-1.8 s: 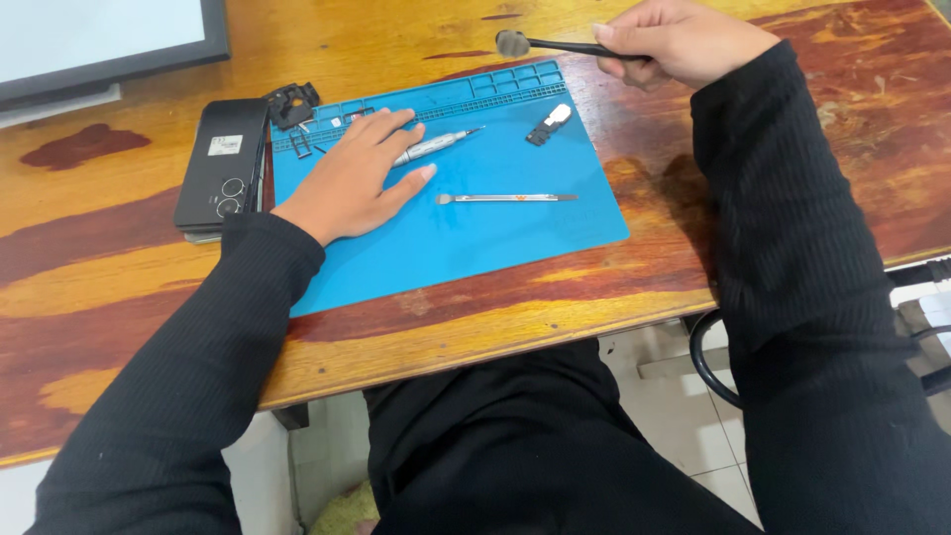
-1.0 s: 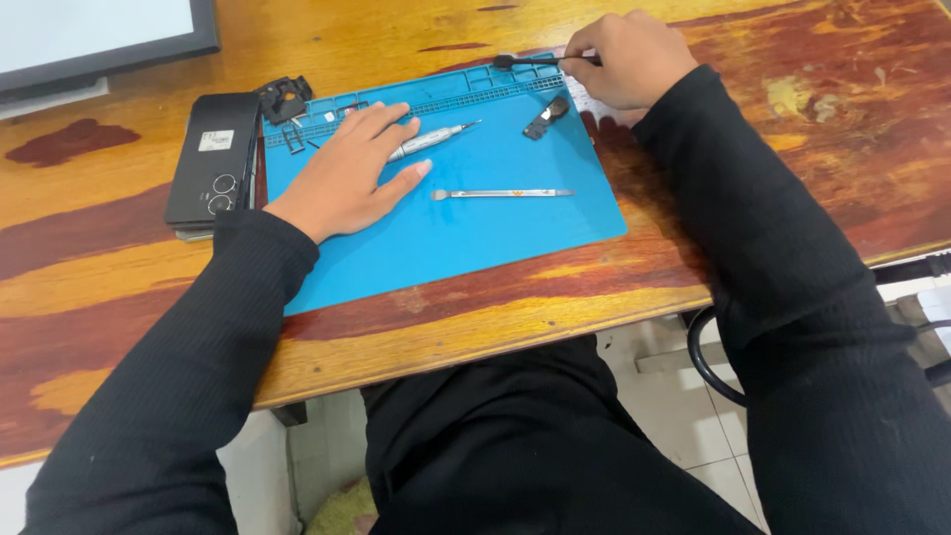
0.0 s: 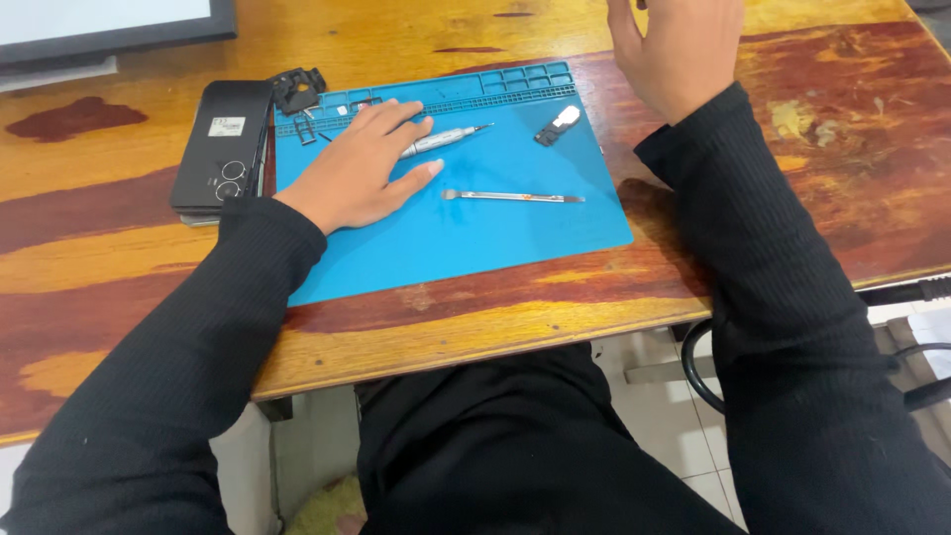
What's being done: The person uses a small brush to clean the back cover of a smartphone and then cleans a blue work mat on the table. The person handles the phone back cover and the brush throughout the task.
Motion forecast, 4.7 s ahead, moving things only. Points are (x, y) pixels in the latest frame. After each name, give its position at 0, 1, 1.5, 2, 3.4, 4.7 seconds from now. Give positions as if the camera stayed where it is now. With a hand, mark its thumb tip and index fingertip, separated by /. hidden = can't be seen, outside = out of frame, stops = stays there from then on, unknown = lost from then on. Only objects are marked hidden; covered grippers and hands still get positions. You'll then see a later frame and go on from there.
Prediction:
small black-handled brush: (556, 66) (556, 60) (553, 78) (556, 81) (622, 49) (601, 51)
right hand: outside/(640, 12) (580, 67)/(589, 65) (582, 80)/(588, 75) (584, 84)/(589, 80) (644, 55)/(664, 53) (646, 48)/(647, 45)

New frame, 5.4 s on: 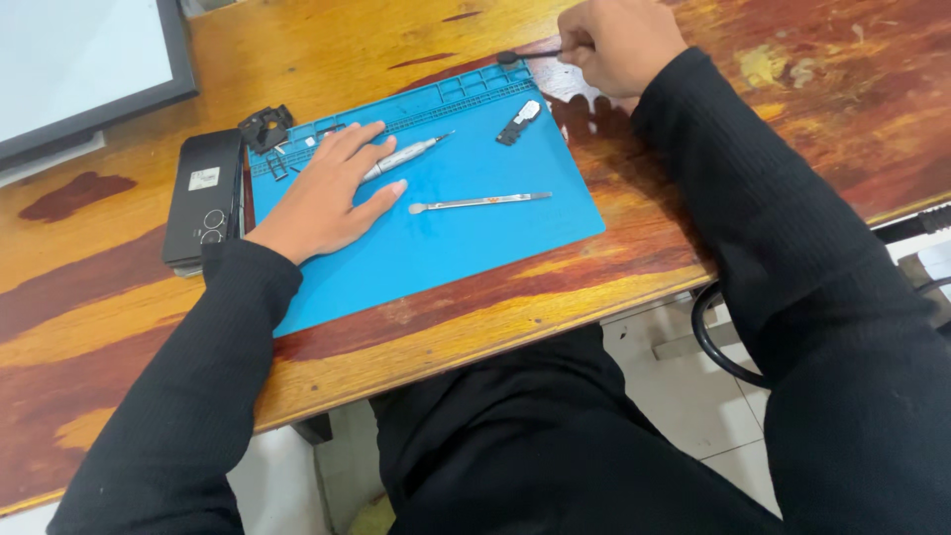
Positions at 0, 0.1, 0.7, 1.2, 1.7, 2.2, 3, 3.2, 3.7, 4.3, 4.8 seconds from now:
small black-handled brush: (547, 53) (562, 48) (563, 50) (568, 52) (562, 52) (538, 71) (519, 56) (511, 56) (463, 91) (475, 90) (497, 89)
right hand: (583, 44)/(592, 40) (579, 54)/(587, 45) (584, 53)/(586, 47) (580, 55)/(590, 46) (571, 63)/(576, 56) (579, 63)/(579, 59) (549, 61)/(544, 67) (538, 69)/(534, 74) (505, 87)/(497, 85) (507, 97)/(507, 100) (520, 92)/(519, 94)

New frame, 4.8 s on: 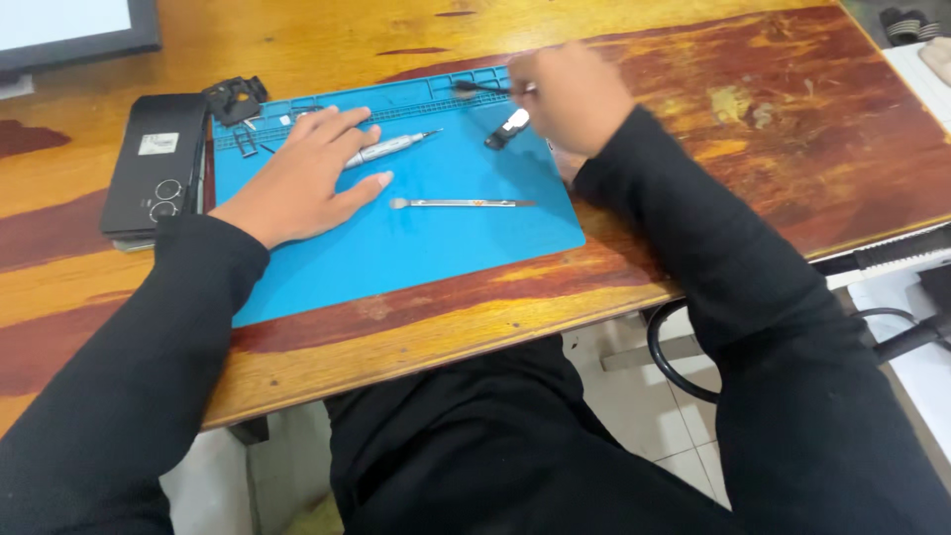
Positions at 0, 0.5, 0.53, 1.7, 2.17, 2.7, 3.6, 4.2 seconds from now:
small black-handled brush: (495, 89) (468, 96) (460, 90) (455, 94) (440, 98) (384, 105) (385, 95) (417, 85)
right hand: (517, 95)/(516, 96) (498, 97)/(499, 82) (493, 97)/(493, 83) (485, 102)/(465, 85) (465, 106)/(461, 96) (403, 103)/(419, 101) (397, 63)/(413, 68) (428, 59)/(446, 64)

